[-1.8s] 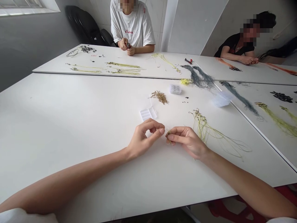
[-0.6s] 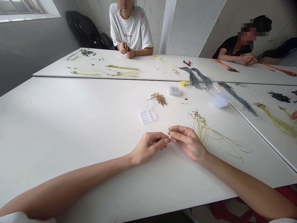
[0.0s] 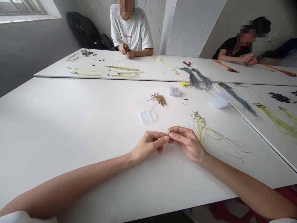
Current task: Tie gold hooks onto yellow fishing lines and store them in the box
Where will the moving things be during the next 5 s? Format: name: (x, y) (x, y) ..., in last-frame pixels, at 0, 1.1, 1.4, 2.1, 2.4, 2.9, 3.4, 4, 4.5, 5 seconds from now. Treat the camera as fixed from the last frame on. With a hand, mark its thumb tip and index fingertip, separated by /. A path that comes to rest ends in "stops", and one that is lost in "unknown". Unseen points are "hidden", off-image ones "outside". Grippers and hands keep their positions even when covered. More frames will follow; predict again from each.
coiled yellow fishing line with gold hook: (170, 133) (169, 135) (169, 134) (176, 127) (174, 131) (168, 135) (167, 136) (169, 136) (168, 133) (167, 137)
left hand: (170, 138)/(175, 142) (170, 138)/(171, 149) (170, 139)/(172, 149) (169, 142)/(171, 146) (164, 135)/(166, 138) (164, 139)/(168, 138) (164, 140)/(169, 139) (160, 132)/(164, 131) (170, 143)/(172, 148) (161, 137)/(168, 132)
right hand: (171, 134)/(171, 137) (171, 137)/(169, 137) (171, 137)/(171, 137) (178, 128)/(177, 129) (175, 132)/(174, 134) (170, 138)/(169, 139) (168, 142)/(168, 143) (170, 138)/(169, 139) (169, 137)/(169, 139) (168, 140)/(169, 142)

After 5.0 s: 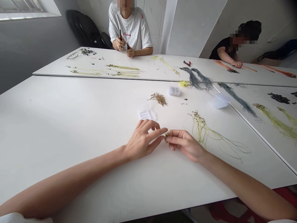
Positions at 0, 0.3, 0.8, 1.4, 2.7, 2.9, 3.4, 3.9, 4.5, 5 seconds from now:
left hand: (161, 137)/(167, 131) (161, 137)/(165, 136) (161, 138)/(165, 139) (164, 136)/(167, 140) (167, 137)/(170, 137) (167, 137)/(166, 138) (168, 135)/(172, 142) (170, 138)/(173, 145) (168, 136)/(170, 145) (168, 138)/(170, 148)
right hand: (168, 139)/(168, 142) (168, 140)/(168, 143) (168, 141)/(168, 143) (168, 138)/(168, 141) (167, 138)/(167, 141) (168, 138)/(167, 139) (171, 135)/(172, 137) (171, 135)/(173, 137) (170, 134)/(167, 135) (170, 134)/(170, 138)

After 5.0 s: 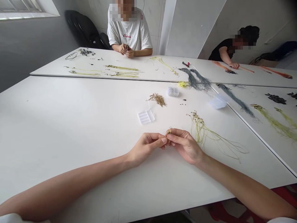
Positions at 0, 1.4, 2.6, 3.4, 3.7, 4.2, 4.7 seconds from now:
coiled yellow fishing line with gold hook: (168, 133) (169, 150) (166, 143) (163, 143) (160, 140) (154, 140) (157, 143)
open clear plastic compartment box: (146, 116) (146, 116) (146, 116) (146, 116) (146, 116) (155, 130) (157, 141)
left hand: (167, 139)/(169, 149) (167, 153)/(173, 153) (161, 143)/(166, 146) (161, 143)/(164, 145) (158, 141)/(160, 146) (150, 139)/(151, 146) (155, 141)/(153, 148)
right hand: (170, 135)/(169, 139) (170, 153)/(172, 145) (166, 148)/(163, 143) (167, 143)/(163, 147) (164, 142)/(161, 145) (164, 140)/(159, 127) (161, 148)/(157, 134)

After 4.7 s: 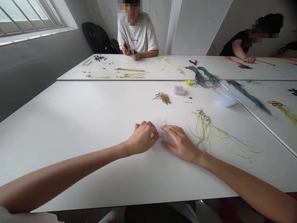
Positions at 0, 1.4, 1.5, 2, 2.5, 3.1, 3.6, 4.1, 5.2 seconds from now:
left hand: (158, 135)/(157, 141) (157, 135)/(153, 140) (156, 134)/(152, 140) (158, 134)/(156, 138) (158, 135)/(158, 136) (152, 134)/(156, 137) (153, 139)/(159, 135) (153, 142)/(160, 135) (158, 145)/(161, 137)
right hand: (164, 142)/(160, 128) (165, 134)/(162, 137) (165, 134)/(162, 138) (166, 133)/(163, 138) (165, 134)/(164, 139) (165, 135)/(164, 139) (164, 135)/(164, 139) (164, 135)/(164, 139) (165, 139)/(162, 141)

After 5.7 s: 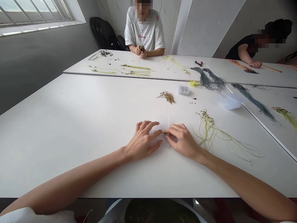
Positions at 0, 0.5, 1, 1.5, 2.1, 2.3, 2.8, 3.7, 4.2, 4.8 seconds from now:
coiled yellow fishing line with gold hook: (163, 132) (162, 132) (165, 130) (167, 126) (160, 124) stops
loose yellow fishing line with hook: hidden hidden hidden hidden hidden hidden (209, 117) (212, 109) (215, 106) (241, 96)
left hand: (160, 141)/(165, 133) (161, 141)/(164, 133) (161, 143)/(166, 131) (162, 144)/(170, 135) (166, 156)/(176, 152) (165, 156)/(175, 152) (164, 155)/(174, 152) (162, 153)/(172, 155) (160, 153)/(170, 155) (163, 150)/(176, 143)
right hand: (168, 136)/(164, 136) (168, 135)/(164, 137) (168, 134)/(163, 134) (212, 112)/(214, 113) (210, 118)/(216, 120) (212, 115)/(214, 117) (211, 117)/(213, 118) (211, 110)/(209, 108) (212, 106)/(213, 103) (249, 88)/(245, 87)

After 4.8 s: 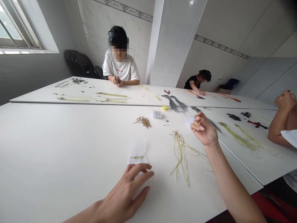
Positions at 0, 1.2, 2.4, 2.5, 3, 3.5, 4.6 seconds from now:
loose yellow fishing line with hook: (196, 123) (155, 153) (146, 162) (146, 162) (147, 161) (148, 161) (150, 159)
left hand: (144, 187)/(157, 174) (137, 170)/(135, 181) (146, 156)/(149, 161) (146, 155)/(149, 161) (146, 155)/(148, 160) (146, 157)/(149, 161) (142, 123)/(140, 120)
right hand: (198, 118)/(197, 116) (160, 149)/(161, 142) (153, 163)/(151, 163) (153, 163)/(151, 164) (153, 161)/(155, 163) (153, 160)/(152, 159) (156, 154)/(155, 156)

